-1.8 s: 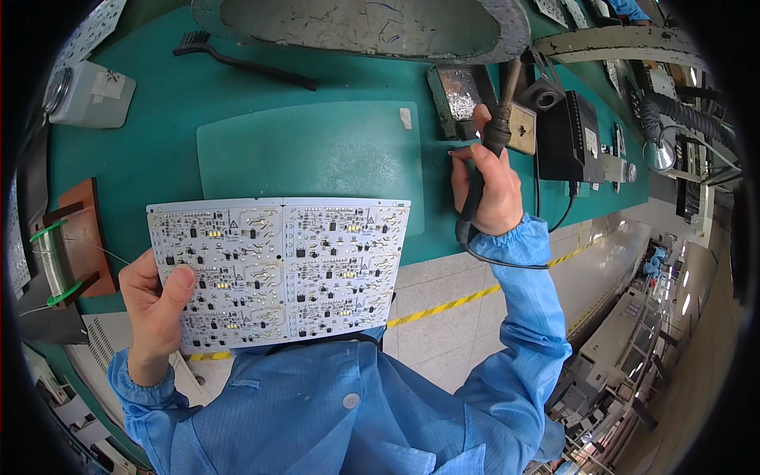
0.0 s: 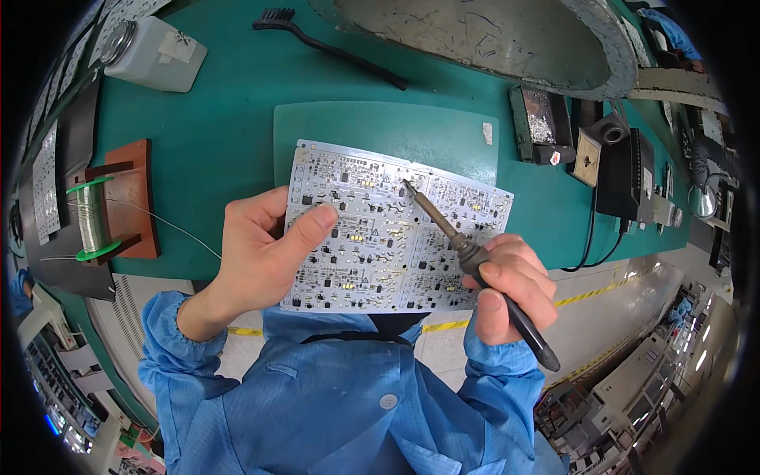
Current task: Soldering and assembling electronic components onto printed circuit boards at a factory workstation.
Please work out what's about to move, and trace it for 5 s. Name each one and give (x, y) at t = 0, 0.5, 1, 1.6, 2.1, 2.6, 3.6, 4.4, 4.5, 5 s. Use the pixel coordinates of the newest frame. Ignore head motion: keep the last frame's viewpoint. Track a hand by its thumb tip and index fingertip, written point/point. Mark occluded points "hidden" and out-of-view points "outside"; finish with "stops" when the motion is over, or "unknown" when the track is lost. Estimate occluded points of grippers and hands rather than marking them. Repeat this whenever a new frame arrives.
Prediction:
white circuit board panel: (398, 232) (398, 230) (397, 229) (390, 225) (390, 220) (394, 192) (397, 167) stops
soldering iron: (473, 258) (474, 257) (478, 288) (470, 318) (452, 335) (443, 320) (559, 252) (485, 222) (480, 201) (464, 166)
strand of solder wire: (180, 229) (180, 229) (180, 229) (180, 229) (180, 229) (180, 229) (180, 229) (197, 181) (203, 167) (207, 152)
right hand: (488, 301)/(491, 265) (488, 292)/(489, 263) (501, 333)/(499, 292) (485, 356)/(489, 323) (463, 375)/(473, 345) (447, 361)/(451, 332) (534, 313)/(567, 265) (484, 264)/(500, 237) (480, 240)/(494, 218) (472, 192)/(485, 172)

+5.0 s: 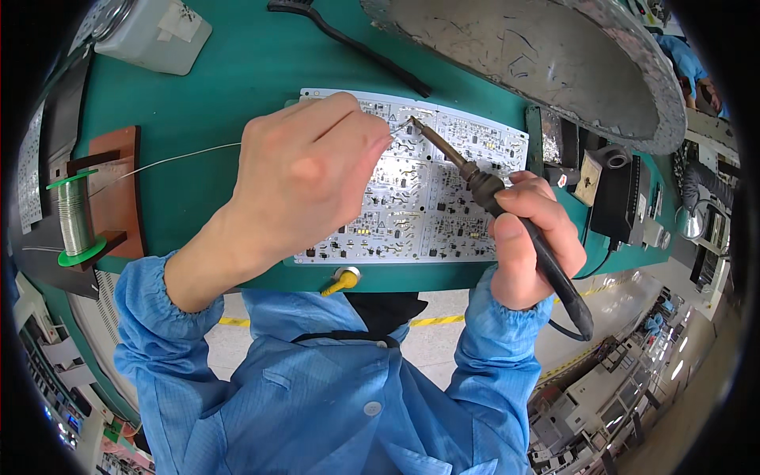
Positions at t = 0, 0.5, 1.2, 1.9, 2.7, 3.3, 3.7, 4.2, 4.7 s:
white circuit board panel: (412, 178) (412, 178) (412, 178) (412, 178) (412, 178) (412, 178) (412, 178) (412, 178) (434, 203)
soldering iron: (486, 190) (483, 191) (468, 298) (472, 296) (475, 281) (474, 285) (475, 282) (582, 224) (584, 239)
strand of solder wire: (208, 150) (205, 150) (211, 202) (180, 194) (184, 193) (186, 192) (182, 194) (205, 177) (205, 177)
left hand: (369, 144)/(371, 144) (371, 146)/(370, 145) (351, 246)/(357, 243) (320, 190)/(318, 188) (316, 169)/(305, 163) (316, 169)/(304, 164) (308, 174)/(297, 169) (281, 212)/(262, 217) (311, 234)/(286, 220)
right hand: (492, 218)/(505, 198) (493, 222)/(505, 202) (473, 320)/(474, 310) (478, 319)/(479, 308) (482, 301)/(486, 290) (482, 305)/(486, 294) (488, 297)/(490, 291) (560, 255)/(578, 226) (523, 261)/(583, 249)

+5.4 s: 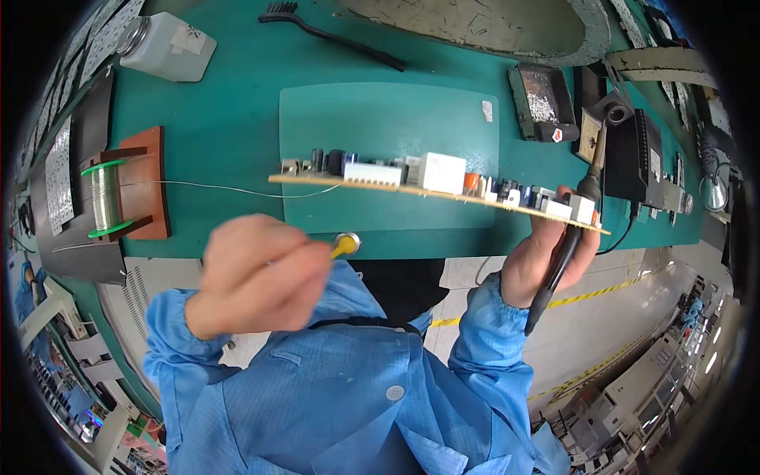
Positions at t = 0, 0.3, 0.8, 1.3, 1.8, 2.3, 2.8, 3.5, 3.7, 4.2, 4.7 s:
white circuit board panel: (437, 190) (436, 183) (472, 179) (439, 209) (405, 224) (403, 229) (435, 226) (422, 226) (396, 234) stops
soldering iron: (588, 192) (587, 192) (605, 215) (595, 239) (562, 272) (560, 285) (557, 280) (553, 279) (541, 285) (536, 295) (538, 296)
left hand: (309, 245)/(318, 241) (383, 210)/(385, 192) (388, 175)/(386, 166) (349, 275)/(353, 273) (332, 309)/(333, 304) (309, 332)/(301, 331) (348, 193)/(364, 170) (368, 191)/(379, 173) (335, 180)/(347, 166) (345, 168)/(366, 161) (374, 169)/(386, 171)
right hand: (554, 216)/(586, 203) (556, 217)/(583, 202) (582, 245)/(604, 225) (565, 265)/(575, 240) (535, 290)/(534, 225) (536, 304)/(553, 252) (507, 279)/(527, 247) (499, 299)/(530, 252) (498, 306)/(516, 261) (474, 319)/(497, 308) (474, 310)/(500, 311)

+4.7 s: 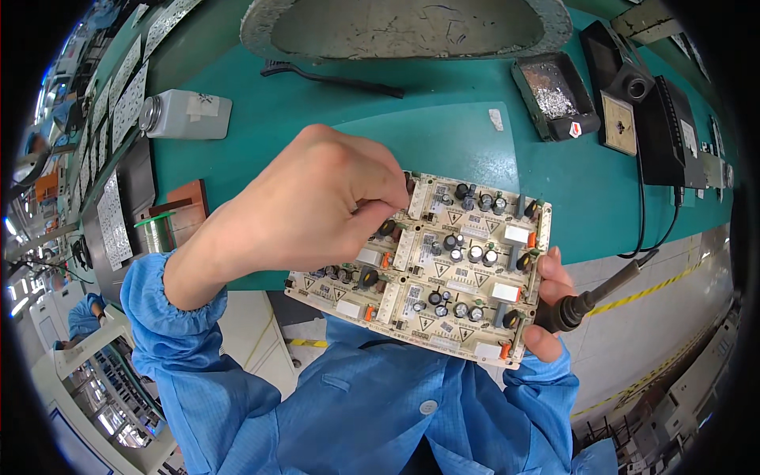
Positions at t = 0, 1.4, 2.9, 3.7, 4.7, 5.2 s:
white circuit board panel: (418, 264) (402, 233) (420, 231) (420, 231) (407, 225) (398, 244)
soldering iron: (568, 312) (521, 269) (558, 260) (564, 271) (524, 263) (546, 301)
small orange capacitor: hidden (391, 232) (462, 294) (452, 297) (347, 224) hidden
left hand: (379, 204)/(391, 204) (368, 235)/(378, 223) (434, 289)/(451, 291) (432, 298)/(435, 296) (334, 233)/(332, 225) (369, 189)/(380, 181)
right hand: (503, 329)/(524, 331) (486, 299)/(496, 260) (470, 301)/(536, 313) (450, 311)/(539, 323) (480, 292)/(490, 282) (492, 319)/(498, 317)

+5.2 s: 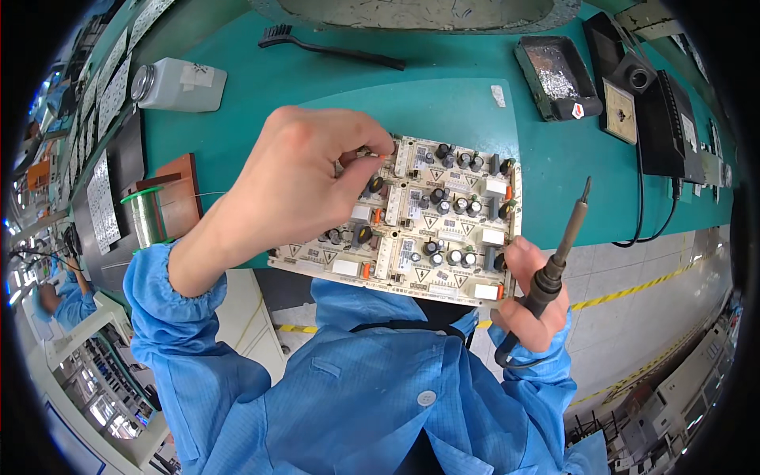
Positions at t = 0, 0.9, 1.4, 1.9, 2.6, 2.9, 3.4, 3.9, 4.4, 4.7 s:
white circuit board panel: (394, 218) (400, 225) (398, 225) (395, 227) (396, 229) (392, 229) (397, 224) (418, 235) (425, 228) (436, 231)
soldering iron: (546, 283) (535, 320) (535, 321) (533, 323) (524, 330) (526, 323) (528, 313) (571, 300) (565, 300) (604, 280)
small orange capacitor: hidden hidden hidden hidden hidden hidden (374, 175) (403, 182) (417, 174) (423, 169)
left hand: (367, 158)/(379, 151) (362, 155)/(372, 147) (362, 160)/(369, 152) (368, 161)/(369, 155) (370, 170)/(371, 164) (366, 171)/(375, 158) (359, 264)/(373, 160) (289, 184)/(354, 144) (318, 188)/(356, 147) (360, 199)/(376, 162)
right hand: (491, 300)/(498, 297) (474, 310)/(480, 334) (477, 316)/(481, 335) (473, 312)/(480, 337) (471, 330)/(475, 343) (465, 314)/(477, 339) (470, 308)/(480, 329) (510, 322)/(528, 276) (510, 324)/(529, 268) (554, 302)/(563, 255)

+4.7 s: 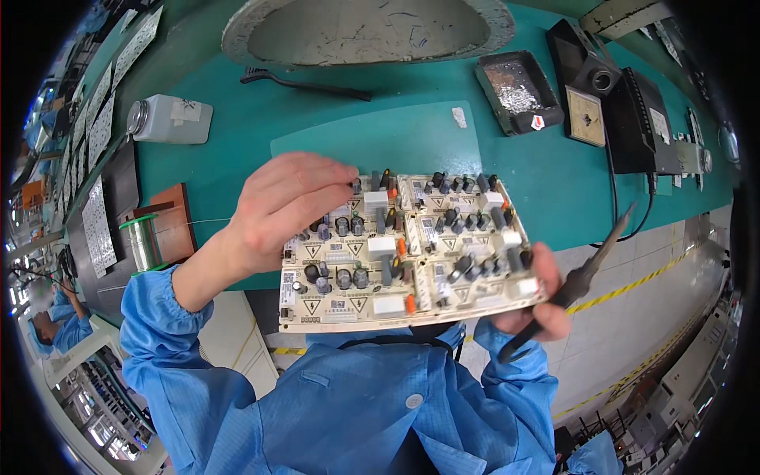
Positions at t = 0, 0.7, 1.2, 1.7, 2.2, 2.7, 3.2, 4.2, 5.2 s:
white circuit board panel: (406, 249) (364, 189) (364, 195) (377, 183) (367, 149) (365, 158) (99, 331) (153, 331) (189, 360)
soldering iron: (577, 283) (640, 174) (610, 93) (599, 117) stops
small orange capacitor: (392, 192) hidden hidden hidden hidden hidden (338, 199) (290, 343) (254, 367)
left hand: (335, 223)/(346, 189) (286, 221)/(303, 186) (301, 250)/(309, 199) (324, 241)/(329, 193) (296, 196)/(298, 157) (270, 228)/(276, 175) (174, 286)/(180, 289) (207, 293)/(241, 300) (197, 334)/(268, 311)
right hand: (530, 308)/(535, 262) (676, 203)/(650, 176) (629, 126)/(619, 105) (441, 281)/(466, 234) (352, 260)/(357, 218) (431, 300)/(430, 303) (369, 208)/(364, 194) (306, 336)/(283, 334) (263, 366)/(255, 363)

